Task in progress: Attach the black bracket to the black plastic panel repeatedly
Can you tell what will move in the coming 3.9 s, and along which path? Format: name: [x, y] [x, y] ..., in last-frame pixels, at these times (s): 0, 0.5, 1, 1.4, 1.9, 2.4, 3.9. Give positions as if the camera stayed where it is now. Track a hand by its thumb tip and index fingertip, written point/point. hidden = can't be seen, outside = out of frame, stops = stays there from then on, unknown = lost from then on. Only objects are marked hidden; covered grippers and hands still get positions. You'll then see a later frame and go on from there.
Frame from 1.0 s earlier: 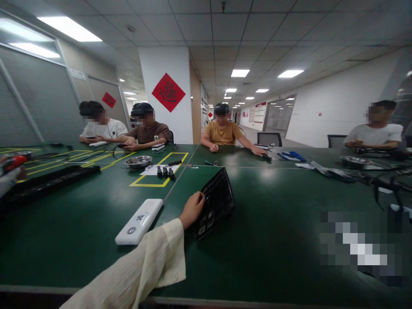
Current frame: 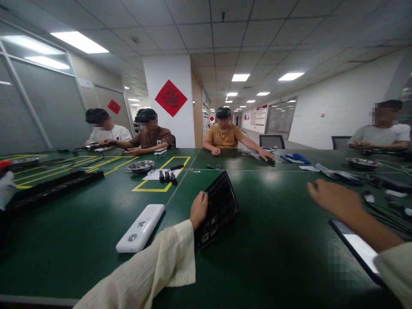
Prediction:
left hand: [205, 195]/[206, 201] [211, 199]/[209, 208] [210, 197]/[211, 209] [212, 202]/[213, 210] [211, 201]/[211, 206] [212, 200]/[209, 206] [214, 200]/[212, 215]

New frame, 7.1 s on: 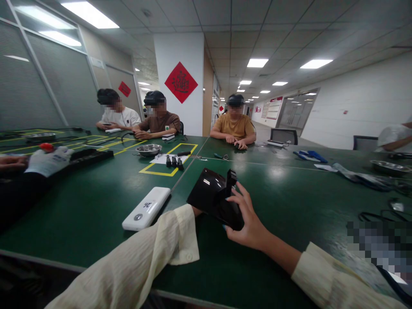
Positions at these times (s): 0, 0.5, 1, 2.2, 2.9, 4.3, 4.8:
black plastic panel: [214, 197] [217, 197] [213, 202] [221, 204] [273, 194] hidden [334, 200]
black bracket: [230, 182] [231, 181] [229, 185] [228, 185] [273, 179] hidden [337, 186]
right hand: [230, 226]/[228, 201] [233, 226]/[229, 201] [229, 233]/[221, 201] [193, 228]/[196, 215] [248, 197]/[245, 192] unknown

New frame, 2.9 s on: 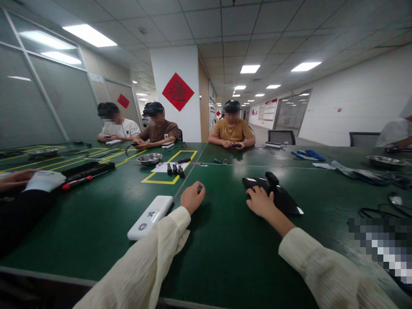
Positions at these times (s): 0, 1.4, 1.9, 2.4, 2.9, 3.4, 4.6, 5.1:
black plastic panel: [274, 196] hidden [332, 198] stops
black bracket: [272, 181] hidden [335, 184] [334, 182] [335, 181] hidden [216, 208] [210, 212]

